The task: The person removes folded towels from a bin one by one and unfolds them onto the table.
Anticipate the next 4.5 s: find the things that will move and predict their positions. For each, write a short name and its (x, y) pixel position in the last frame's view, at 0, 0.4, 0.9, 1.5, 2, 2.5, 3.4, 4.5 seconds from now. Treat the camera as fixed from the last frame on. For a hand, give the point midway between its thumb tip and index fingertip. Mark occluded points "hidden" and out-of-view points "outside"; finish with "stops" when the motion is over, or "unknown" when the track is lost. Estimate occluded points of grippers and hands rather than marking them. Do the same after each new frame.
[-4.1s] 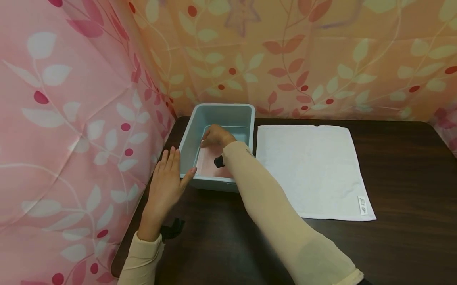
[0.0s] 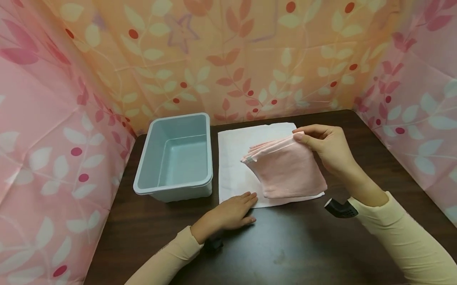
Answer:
pink towel: (287, 168) (289, 173) (296, 170) (296, 167) (296, 168) (295, 170) (297, 163) (312, 165)
right hand: (294, 134) (293, 139) (303, 137) (305, 136) (306, 140) (284, 155) (282, 175) (357, 154)

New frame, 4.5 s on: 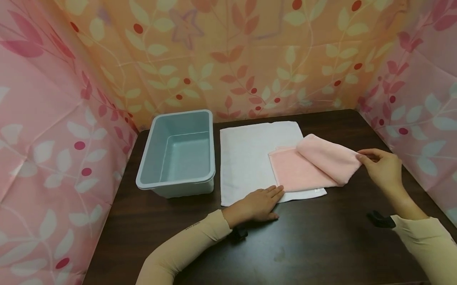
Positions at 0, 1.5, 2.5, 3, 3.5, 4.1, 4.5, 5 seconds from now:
pink towel: (314, 164) (323, 167) stops
right hand: (360, 154) (360, 142) (355, 141) (354, 143) (355, 142) (354, 141) (350, 140) (345, 157)

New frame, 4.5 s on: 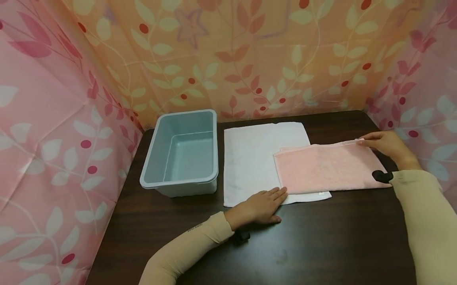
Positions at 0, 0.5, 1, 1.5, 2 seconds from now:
right hand: (357, 142) (352, 159) (351, 185) (348, 206) (347, 203)

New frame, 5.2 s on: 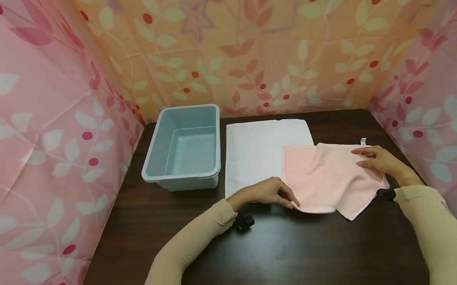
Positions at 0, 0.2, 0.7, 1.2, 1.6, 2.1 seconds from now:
left hand: (295, 209) (291, 219) (290, 197) (287, 188) stops
right hand: (356, 158) (355, 158) (355, 158) (356, 158) (329, 139) (291, 145)

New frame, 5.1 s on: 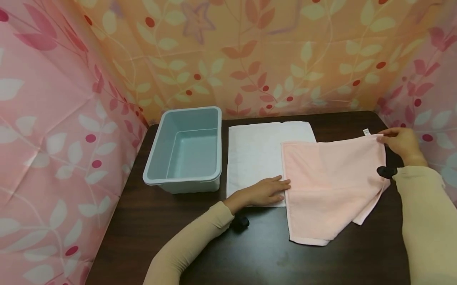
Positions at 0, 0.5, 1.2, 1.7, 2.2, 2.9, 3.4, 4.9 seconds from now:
right hand: (382, 135) (377, 139) (356, 158) (355, 163) (355, 163) (357, 164) (357, 164) (384, 171)

